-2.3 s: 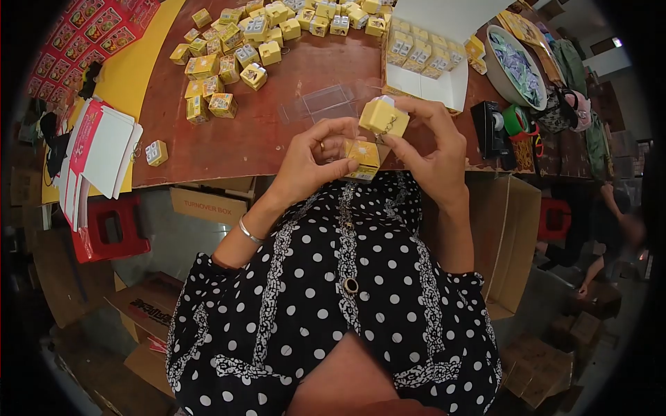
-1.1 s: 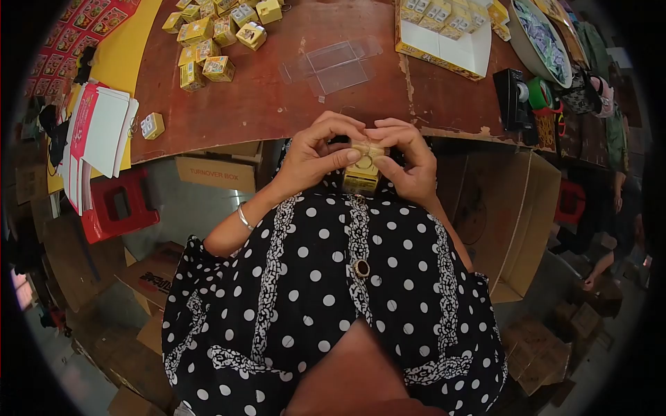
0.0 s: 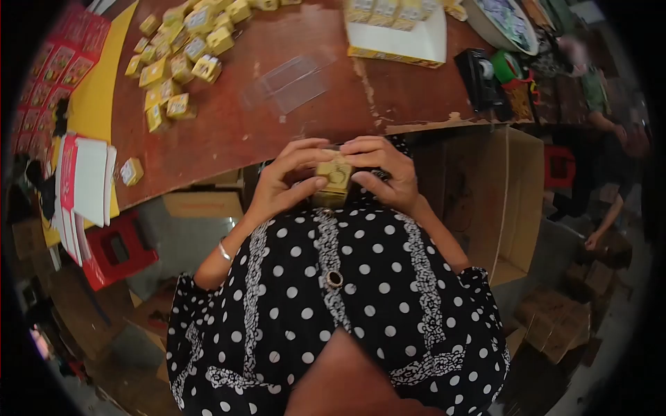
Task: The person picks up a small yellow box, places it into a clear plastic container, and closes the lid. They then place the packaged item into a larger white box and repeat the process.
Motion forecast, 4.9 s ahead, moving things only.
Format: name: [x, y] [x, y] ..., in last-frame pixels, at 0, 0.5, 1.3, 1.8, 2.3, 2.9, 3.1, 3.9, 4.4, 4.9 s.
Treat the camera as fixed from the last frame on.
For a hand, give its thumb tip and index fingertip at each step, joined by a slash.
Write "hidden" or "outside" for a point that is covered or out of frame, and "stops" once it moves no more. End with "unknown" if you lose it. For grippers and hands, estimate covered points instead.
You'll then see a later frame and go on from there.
clear plastic container: [332, 183] [340, 148] [342, 153] [338, 120] [341, 106] [348, 120] [349, 121] [357, 138] [363, 133] [357, 132]
small yellow box: [330, 196] [332, 169] [334, 173] [339, 141] [341, 129] [350, 143] [351, 141] [350, 136] [355, 129] [346, 126]
yellow keychain cube with white keys: [334, 174] [332, 140] [334, 144] [337, 111] [341, 101] [348, 109] [348, 110] [346, 159] [351, 156] [351, 155]
left hand: [322, 183]/[327, 156] [320, 156]/[321, 133] [321, 159]/[322, 136] [329, 135]/[328, 111] [338, 130]/[345, 112] [346, 137]/[341, 110] [343, 133]/[338, 109] [344, 165]/[349, 127] [353, 158]/[348, 114] [348, 156]/[342, 110]
right hand: [355, 172]/[354, 158] [501, 94]/[498, 95] [499, 107]/[496, 110] [500, 96]/[498, 97] [362, 118]/[357, 114] [360, 116]/[366, 101] [352, 125]/[353, 97] [505, 85]/[504, 89] [501, 92]/[498, 97] [498, 107]/[494, 105]

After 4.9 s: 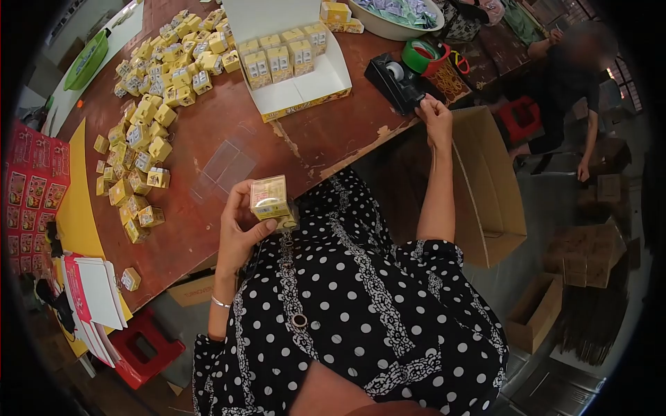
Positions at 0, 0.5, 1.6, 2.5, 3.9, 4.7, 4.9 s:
clear plastic container: [273, 203] [266, 185] [266, 194] [304, 87] [318, 51] stops
small yellow box: [270, 197] [266, 181] [262, 188] [300, 100] hidden hidden hidden
yellow keychain cube with white keys: [283, 219] hidden [275, 213] [309, 75] hidden hidden hidden
clear plastic container: [226, 168] [226, 168] [226, 168] [226, 168] [233, 167] [227, 192] [229, 203]
left hand: [279, 222]/[262, 183] [274, 211]/[246, 179] [276, 215]/[251, 186] [259, 186]/[242, 153] [226, 176]/[205, 163] [225, 201]/[200, 171] [233, 206]/[209, 183]
right hand: [423, 99]/[419, 100] [403, 96]/[401, 93] [276, 194]/[267, 176] [318, 92]/[319, 65] [273, 113]/[265, 103] [239, 193]/[226, 176] [236, 191]/[225, 182]

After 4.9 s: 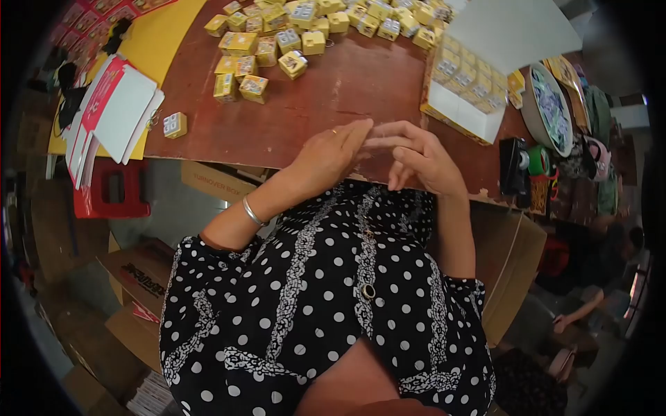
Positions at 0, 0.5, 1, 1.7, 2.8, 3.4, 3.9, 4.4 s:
clear plastic container: [369, 149] [313, 170] [300, 143] [321, 143] [346, 145] [360, 145] [368, 172] [370, 185]
small yellow box: [253, 88] [253, 88] [344, 98] [385, 90] [374, 110] [366, 132] [371, 163] [373, 173]
left hand: [363, 153]/[367, 117] [308, 185]/[314, 142] [278, 160]/[293, 128] [320, 150]/[315, 118] [348, 156]/[344, 119] [358, 157]/[348, 110] [363, 171]/[363, 142] [371, 187]/[368, 148]
right hand: [397, 149]/[383, 131] [260, 95]/[261, 71] [352, 92]/[348, 86] [391, 104]/[401, 77] [385, 123]/[383, 101] [379, 134]/[378, 111] [385, 160]/[386, 153] [382, 164]/[386, 161]

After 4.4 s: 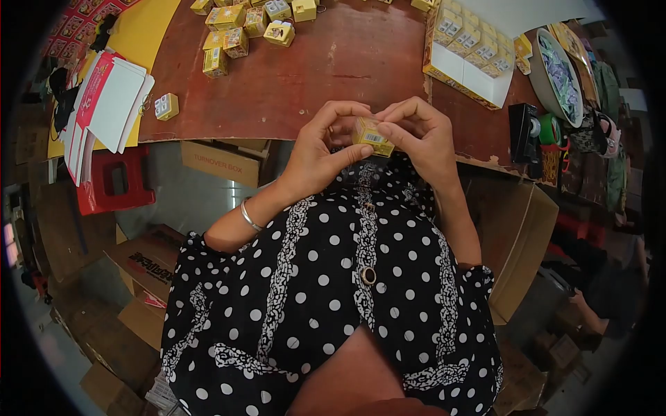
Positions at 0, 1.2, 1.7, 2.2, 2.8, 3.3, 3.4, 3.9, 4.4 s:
clear plastic container: [370, 149] [333, 126] [300, 100] [331, 100] [294, 115] [309, 128] [317, 130] [311, 95] [331, 114]
small yellow box: [374, 136] [324, 136] [297, 110] [331, 108] [302, 129] [317, 139] [323, 141] [319, 107] [333, 126]
yellow keychain cube with white keys: [304, 9] [304, 9] [317, 15] [362, 66] [358, 77] [369, 73] [371, 73] [371, 43] [392, 71]
left hand: [371, 150]/[366, 109] [326, 141]/[330, 109] [298, 114]/[299, 87] [300, 99]/[335, 64] [262, 151]/[320, 76] [278, 174]/[324, 103] [277, 185]/[327, 108] [283, 144]/[334, 58] [342, 56]/[358, 62]
right hand: [382, 126]/[386, 122] [322, 10]/outside [323, 26]/[320, 4] [380, 77]/[364, 41] [407, 98]/[402, 55] [406, 99]/[401, 71] [410, 100]/[408, 74] [420, 124]/[426, 117] [474, 136]/[523, 93]

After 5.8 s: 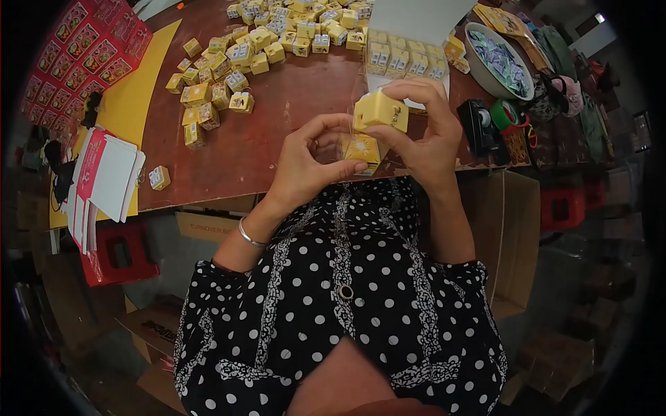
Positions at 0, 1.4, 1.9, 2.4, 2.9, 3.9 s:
clear plastic container: [361, 150] [350, 209] [350, 216] [344, 214] [345, 214] [349, 184]
small yellow box: [361, 154] [349, 221] [349, 222] [343, 226] [344, 226] [348, 200]
yellow keychain cube with white keys: [381, 112] [351, 197] [351, 207] [345, 207] [346, 207] [350, 178]
left hand: [363, 166]/[354, 120] [337, 187]/[341, 183] [342, 199]/[345, 191] [342, 190]/[343, 185] [337, 210]/[344, 190] [337, 184]/[344, 168]
right hand: [371, 128]/[389, 92] [355, 197]/[358, 187] [353, 205]/[356, 196] [353, 188]/[355, 189] [356, 208]/[357, 195] [493, 138]/[491, 143]

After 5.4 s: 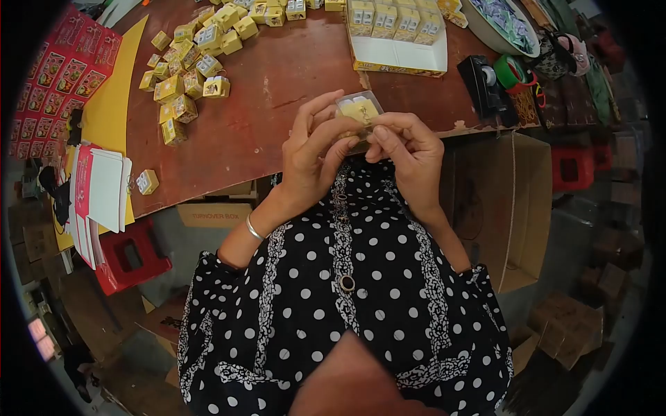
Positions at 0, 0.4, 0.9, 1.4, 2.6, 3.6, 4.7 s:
clear plastic container: [359, 119] [359, 117] [366, 131] [367, 139] [370, 148] [360, 119] [362, 132]
small yellow box: [357, 142] [357, 141] [365, 153] [370, 129] [372, 138] [361, 114] [363, 121]
yellow keychain cube with white keys: [359, 111] [359, 110] [367, 121] [359, 157] [366, 166] [362, 138] [360, 154]
left hand: [352, 137]/[357, 121] [351, 137]/[355, 122] [358, 139]/[354, 112] [361, 150]/[357, 111] [361, 155]/[359, 123] [350, 141]/[337, 104] [359, 146]/[346, 114]
right hand: [381, 128]/[374, 120] [375, 121]/[379, 108] [359, 143]/[364, 97] [379, 148]/[383, 99] [509, 104]/[505, 102] [493, 102]/[491, 97] [364, 143]/[364, 103]

